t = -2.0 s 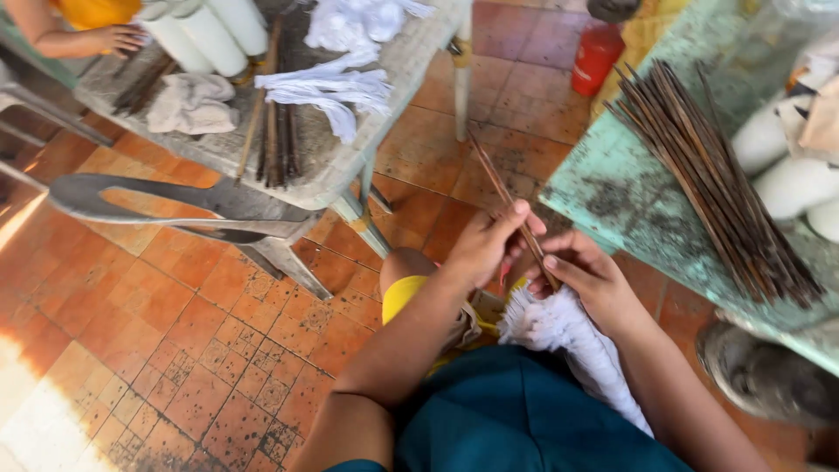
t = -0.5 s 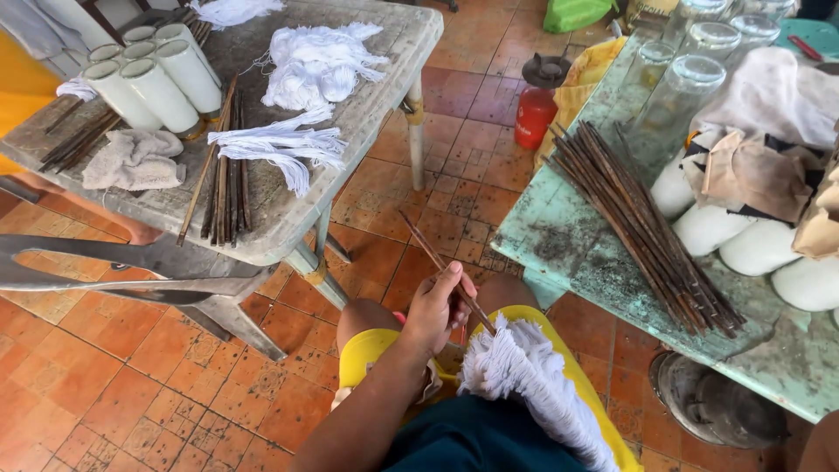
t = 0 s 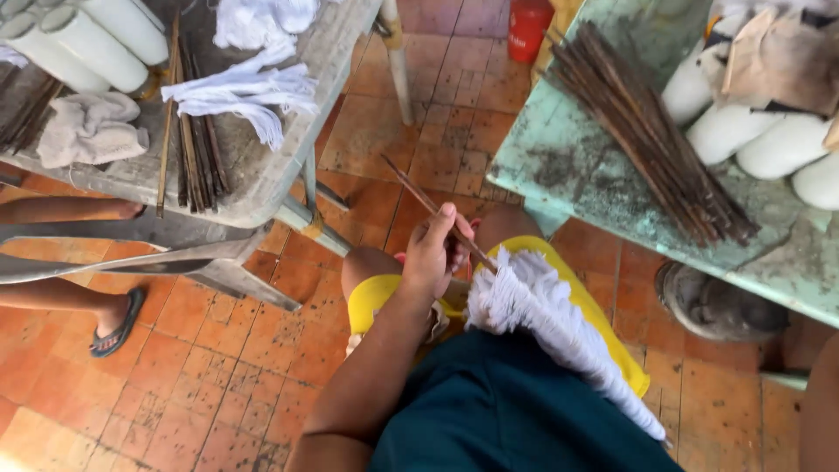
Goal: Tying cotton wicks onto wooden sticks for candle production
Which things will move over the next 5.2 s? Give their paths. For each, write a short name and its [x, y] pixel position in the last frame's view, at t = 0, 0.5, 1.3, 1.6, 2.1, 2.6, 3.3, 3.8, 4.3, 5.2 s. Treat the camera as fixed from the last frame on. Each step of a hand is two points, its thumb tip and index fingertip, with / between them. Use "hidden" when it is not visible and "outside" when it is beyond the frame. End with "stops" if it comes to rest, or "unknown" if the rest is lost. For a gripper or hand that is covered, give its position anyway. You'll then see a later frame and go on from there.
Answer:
short pointed reddish stick: [440, 215] [444, 206] [493, 161] [492, 167] [499, 164] [487, 169] [496, 168] [500, 167] [494, 169] [490, 175]
small bunch of white wicks: hidden hidden hidden hidden hidden [487, 209] [494, 225] stops
left hand: [450, 202]/[471, 231] [453, 196]/[473, 224] [506, 256]/[505, 247] [497, 242]/[498, 246] [500, 243]/[501, 250] [470, 201]/[476, 211] [501, 255]/[498, 258] [510, 269]/[505, 264] [497, 234]/[496, 245] [501, 243]/[504, 249]

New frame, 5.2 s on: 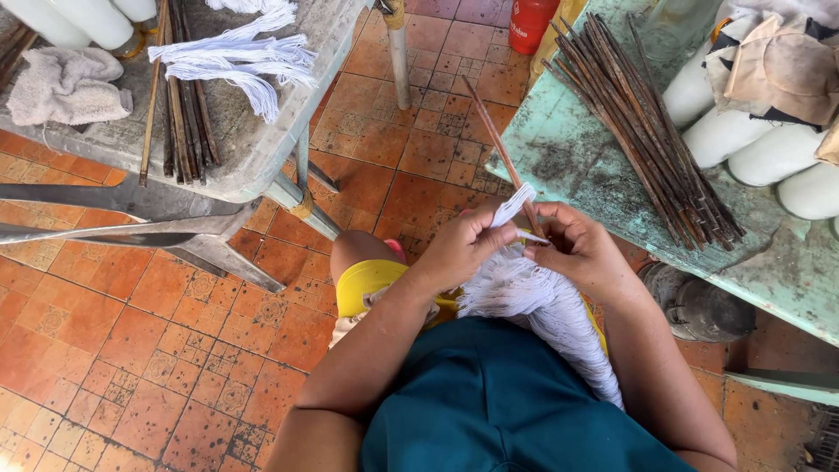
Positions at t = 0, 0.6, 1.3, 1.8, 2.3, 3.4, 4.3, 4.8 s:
short pointed reddish stick: [505, 159] [505, 157] [509, 156] [509, 156] [511, 155] [506, 160] [513, 154] [521, 141]
small bunch of white wicks: [507, 211] [505, 216] [508, 211] [508, 214] [512, 213] [508, 214] [510, 211] [490, 209]
left hand: [513, 228]/[514, 235] [517, 255]/[513, 251] [517, 233]/[514, 240] [516, 246]/[514, 247] [520, 247]/[513, 251] [520, 232]/[513, 244] [519, 239]/[516, 231] [476, 236]/[471, 249]
right hand: [522, 256]/[521, 211] [532, 250]/[524, 220] [524, 258]/[525, 211] [523, 258]/[525, 210] [526, 261]/[527, 213] [532, 249]/[529, 211] [530, 253]/[531, 206] [544, 212]/[545, 238]

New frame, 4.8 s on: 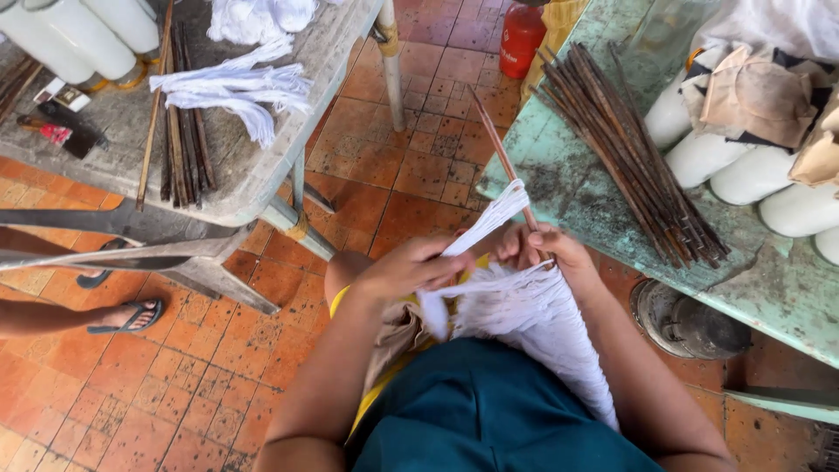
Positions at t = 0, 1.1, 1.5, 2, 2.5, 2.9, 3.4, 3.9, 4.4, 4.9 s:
short pointed reddish stick: [506, 167] [549, 161] [524, 160] [487, 172] [487, 185] [469, 215] [442, 228] [442, 213] [468, 195] [504, 176]
large bundle of white cotton wicks: [548, 321] [527, 314] stops
long thin wooden stick: hidden [661, 172] [524, 13] [309, 190] [296, 220] [254, 206] [267, 213] [403, 146] hidden hidden
small bunch of white wicks: [477, 232] [553, 196] [532, 197] [488, 217] [485, 233] [479, 254] [461, 266] [420, 205] [285, 41] [237, 66]
left hand: [464, 259]/[460, 271] [688, 184]/[675, 188] [512, 175]/[491, 116] [265, 210]/[263, 210] [255, 220]/[243, 221] [214, 194]/[195, 187] [239, 216]/[239, 203] [349, 221]/[362, 204] [201, 58]/[225, 36] [203, 101]/[197, 86]
right hand: [529, 235]/[532, 260] [572, 203]/[563, 209] [557, 205]/[536, 162] [526, 216]/[473, 186] [525, 232]/[474, 225] [505, 250]/[454, 246] [485, 249]/[432, 246] [510, 210]/[443, 209] [522, 206]/[472, 208] [526, 216]/[515, 229]

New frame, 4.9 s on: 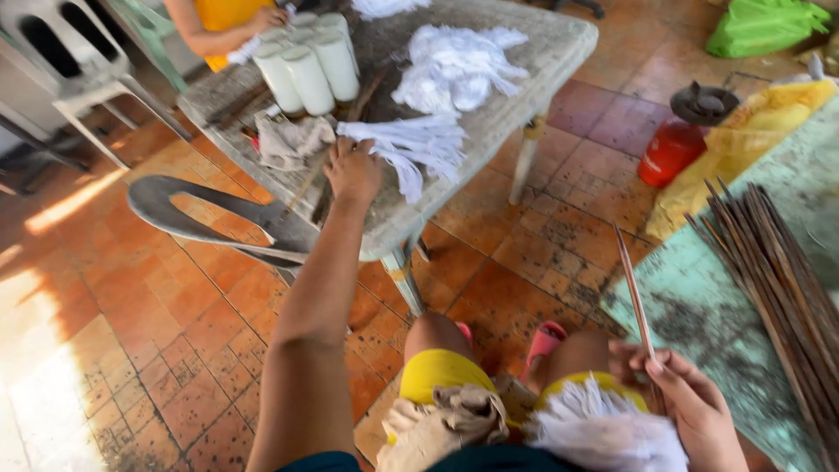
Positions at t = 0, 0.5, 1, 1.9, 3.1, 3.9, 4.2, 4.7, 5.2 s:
short pointed reddish stick: [640, 312] [674, 320] [662, 318] [659, 322] [653, 324] stops
large bundle of white cotton wicks: [607, 435] [607, 435] outside outside outside outside stops
small bunch of white wicks: hidden hidden hidden [656, 410] [640, 384] [645, 389] [640, 380] stops
left hand: [373, 155]/[372, 141] [654, 433]/[657, 417] [646, 406]/[640, 419] [667, 416]/[649, 414] [622, 375]/[627, 388] [634, 398]/[630, 397] [631, 382]/[629, 388] stops
right hand: [656, 365]/[638, 374] [686, 384]/[668, 388] [681, 396]/[666, 403] [649, 442]/[648, 385] [647, 399]/[640, 390] [647, 400]/[644, 399] [647, 406]/[642, 404] stops

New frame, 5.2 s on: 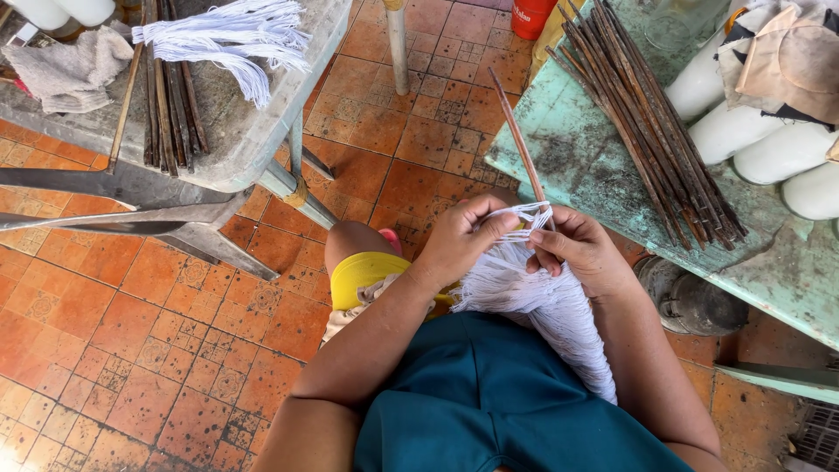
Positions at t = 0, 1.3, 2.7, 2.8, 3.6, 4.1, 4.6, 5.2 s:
short pointed reddish stick: [523, 153] [523, 151] [467, 188] [480, 179] [478, 191] [505, 178] stops
large bundle of white cotton wicks: [551, 296] [552, 298] [522, 305] [522, 305] [538, 313] stops
small bunch of white wicks: [519, 211] [521, 209] [483, 226] [492, 216] [495, 238] [503, 238] stops
left hand: [513, 216]/[511, 224] [512, 212]/[511, 225] [478, 233]/[472, 209] [494, 233]/[481, 256] [529, 258]/[531, 258] [513, 270]/[518, 263] [515, 266]/[515, 258] [513, 248]/[500, 266]
right hand: [532, 236]/[532, 232] [535, 229]/[528, 227] [490, 240]/[509, 269] [506, 231]/[524, 262] [528, 304]/[534, 278] [535, 276]/[533, 277] [528, 274]/[531, 278] [525, 278]/[527, 277]

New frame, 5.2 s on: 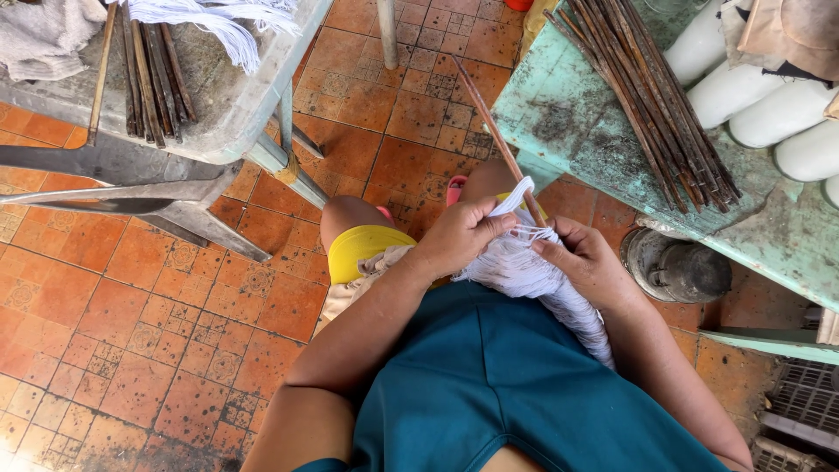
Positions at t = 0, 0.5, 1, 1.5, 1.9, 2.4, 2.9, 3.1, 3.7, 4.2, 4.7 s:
short pointed reddish stick: [502, 146] [499, 147] [505, 146] [504, 146] [505, 146] [502, 147] [507, 145] [507, 145] [506, 147] [493, 148] [535, 121]
large bundle of white cotton wicks: [544, 279] [545, 281] [547, 281] [546, 281] [546, 281] [547, 281] [550, 282] [550, 281] [550, 282] [551, 281] [559, 259]
small bunch of white wicks: [510, 202] [510, 207] [512, 201] [512, 199] [513, 206] [501, 185] [515, 210] [515, 205] [516, 199] [516, 192] [497, 167]
left hand: [517, 213]/[504, 232] [527, 237]/[523, 234] [513, 212]/[512, 228] [521, 219]/[519, 224] [524, 232]/[517, 241] [502, 191]/[505, 206] [526, 247]/[525, 241] [521, 236]/[519, 239] [525, 220]/[519, 232] [532, 189]/[524, 200] [468, 168]/[478, 149]
right hand: [528, 244]/[530, 243] [529, 246]/[531, 248] [529, 243]/[531, 246] [528, 242]/[533, 246] [528, 243]/[532, 245] [530, 244]/[528, 239] [557, 228]/[550, 237] [537, 244]/[538, 243] [536, 244]/[537, 244] [540, 230]/[528, 233] [561, 182]/[560, 208]

